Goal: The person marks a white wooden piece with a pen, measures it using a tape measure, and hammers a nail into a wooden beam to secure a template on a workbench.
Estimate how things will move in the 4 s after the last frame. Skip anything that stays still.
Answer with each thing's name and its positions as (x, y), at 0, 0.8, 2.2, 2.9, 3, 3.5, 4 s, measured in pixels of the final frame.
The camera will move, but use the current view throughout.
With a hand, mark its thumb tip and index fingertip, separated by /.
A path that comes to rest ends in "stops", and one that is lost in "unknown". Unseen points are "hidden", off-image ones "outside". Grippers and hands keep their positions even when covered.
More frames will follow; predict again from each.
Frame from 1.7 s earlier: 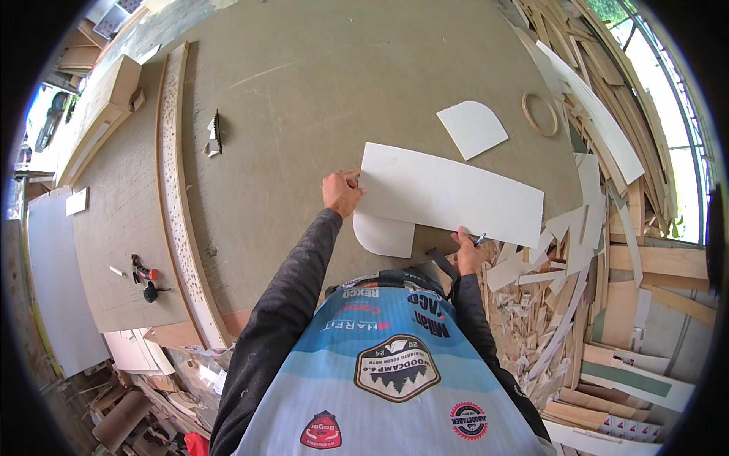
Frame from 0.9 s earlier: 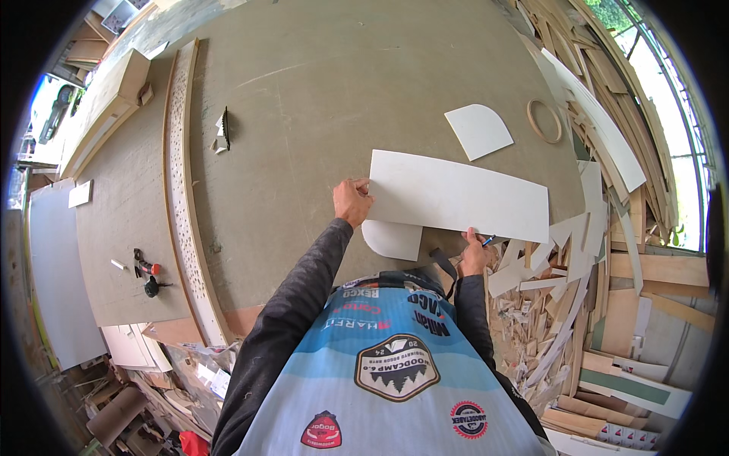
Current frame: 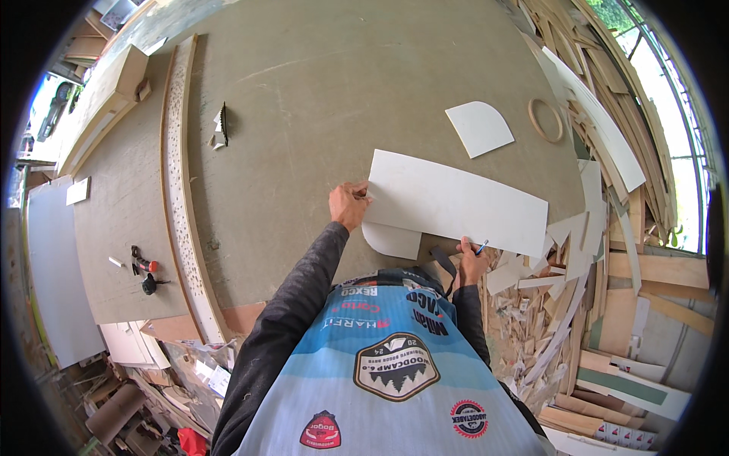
blue pen: (482, 247) (485, 240) stops

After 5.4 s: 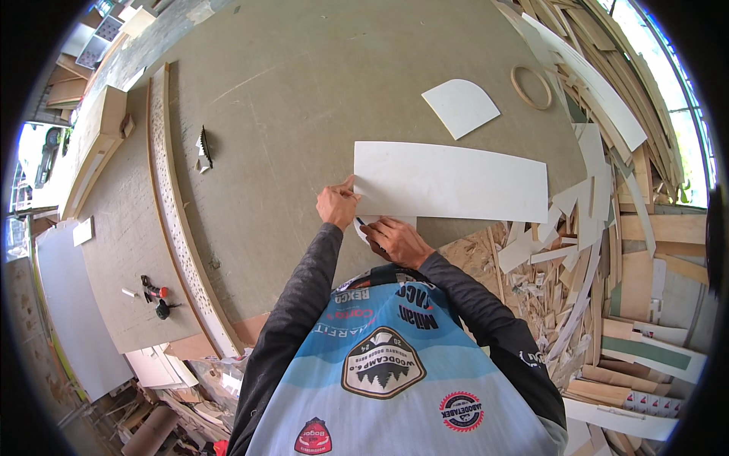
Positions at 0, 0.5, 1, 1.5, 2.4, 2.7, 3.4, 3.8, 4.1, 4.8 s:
blue pen: (361, 223) (359, 225) (359, 225) (387, 226) (413, 225) (380, 225) (355, 224) (377, 224) (455, 250) (457, 181)
left hand: (358, 197)/(353, 185) (355, 198)/(350, 180) (355, 198)/(351, 181) (356, 199)/(351, 181) (355, 198)/(350, 177) (355, 198)/(349, 178) (354, 198)/(348, 180) (353, 197)/(348, 179) (354, 197)/(348, 181) (406, 245)/(348, 198)
right hand: (373, 241)/(366, 230) (371, 245)/(364, 231) (371, 247)/(364, 233) (393, 251)/(389, 233) (421, 243)/(416, 232) (388, 244)/(382, 232) (367, 244)/(361, 232) (385, 245)/(382, 234) (449, 240)/(455, 241) (457, 219)/(452, 149)

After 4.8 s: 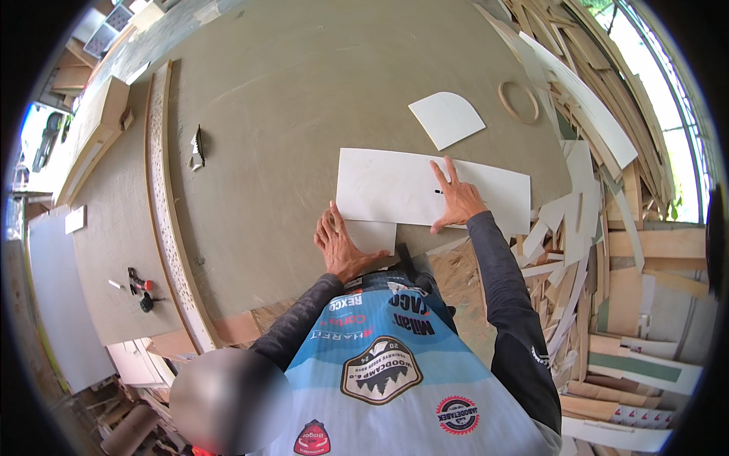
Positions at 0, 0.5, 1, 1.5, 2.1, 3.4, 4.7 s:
long white rectangular board: (434, 189) (456, 168) (514, 159) stops
white piece with rounded corner: (371, 235) (366, 215) (354, 210) stops
blue pen: (439, 192) (476, 175) (518, 158) (430, 201) (393, 225) hidden (393, 168)
black tape measure: (147, 303) (147, 303) (147, 303) (147, 303) (154, 305) (364, 228) (390, 179)
left hand: (386, 253)/(330, 203) (380, 254)/(327, 214) (328, 268)/(291, 251) (277, 319)/(256, 317) (169, 310)/(152, 305) (352, 239)/(348, 238) (335, 244)/(327, 246)
right hand: (438, 229)/(435, 160) (461, 213)/(478, 149) (495, 170)/(527, 145) (426, 203)/(423, 197) (385, 229)/(387, 224) (370, 238)/(366, 222) (392, 188)/(393, 174)

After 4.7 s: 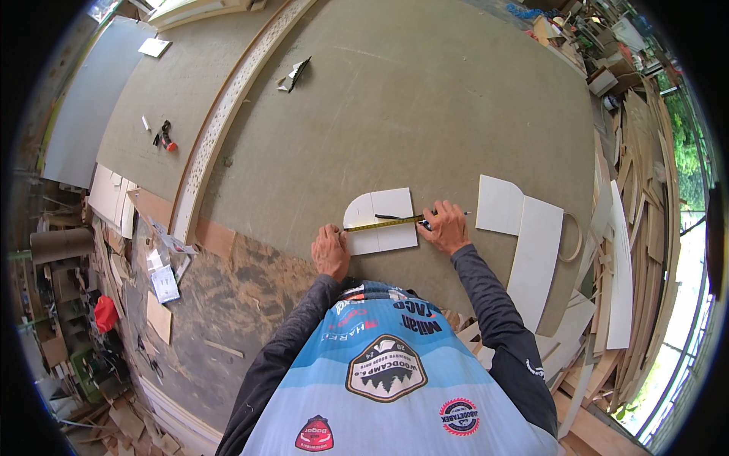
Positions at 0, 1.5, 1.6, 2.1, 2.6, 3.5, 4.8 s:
blue pen: (433, 213) (438, 271) (448, 301) hidden hidden hidden hidden
black tape measure: (425, 221) (343, 244) (313, 228) (299, 220) (314, 239) (309, 243) (329, 240)
left hand: (343, 234)/(336, 230) (341, 240)/(341, 225) (317, 227)/(309, 211) (301, 224)/(293, 204) (318, 246)/(310, 218) (312, 248)/(314, 234) (328, 245)/(334, 225)
right hand: (420, 227)/(429, 217) (432, 275)/(427, 274) (444, 301)/(444, 300) (404, 355)/(402, 357) (431, 319)/(430, 316) (414, 225)/(418, 231) unknown

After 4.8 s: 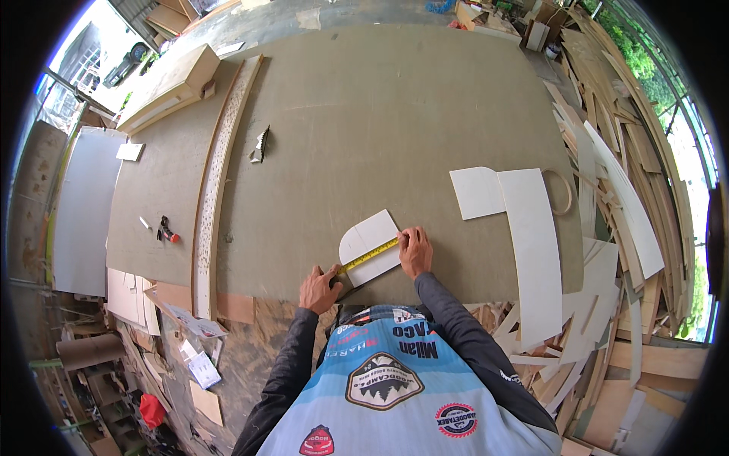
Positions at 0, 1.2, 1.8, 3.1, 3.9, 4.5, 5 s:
white piece with rounded corner: hidden (402, 228) (403, 226) (402, 226) (402, 226) (420, 217) (420, 217)
black tape measure: (334, 277) (309, 265) stops
left hand: (338, 285)/(338, 266) (317, 274)/(300, 253) (319, 276)/(296, 257) (319, 271)/(295, 258) (322, 272)/(303, 258) (250, 199)/(252, 193) (267, 146)/(271, 132)

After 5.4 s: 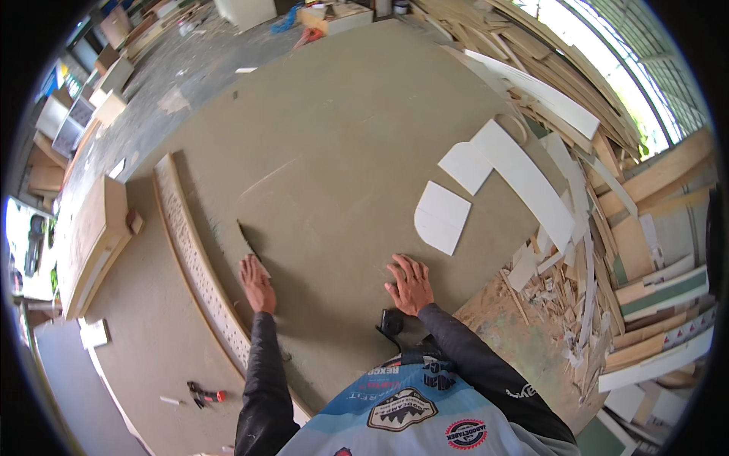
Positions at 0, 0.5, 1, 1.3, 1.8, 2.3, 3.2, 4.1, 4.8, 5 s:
bunch of small wood scraps: (263, 270) (361, 336) (361, 336) (354, 355) (393, 359) (430, 322) (491, 249) stops
long wooden beam with patterned strip: (207, 291) (207, 291) (207, 291) (207, 291) (207, 291) (207, 291) (230, 308) (219, 340) (204, 341) (200, 352)
claw hammer with red and black handle: (206, 396) (206, 396) (206, 396) (206, 396) (206, 396) (206, 396) (206, 396) (206, 396) (206, 391) (223, 414)
left hand: (262, 273)/(255, 255) (270, 301)/(261, 293) (308, 323)/(292, 313) (336, 352)/(324, 341) (383, 358)/(370, 344) (368, 397)/(359, 388) (302, 391)/(262, 393) (273, 392)/(265, 384) (204, 392)/(208, 383) (224, 409)/(225, 393)
right hand: (389, 285)/(392, 266) (390, 280)/(393, 261) (388, 283)/(391, 264) (349, 346)/(338, 327) (390, 359)/(373, 352) (455, 292)/(446, 286) (371, 380)/(382, 376) (325, 451)/(350, 441) (255, 405)/(261, 415) (238, 411)/(244, 412)

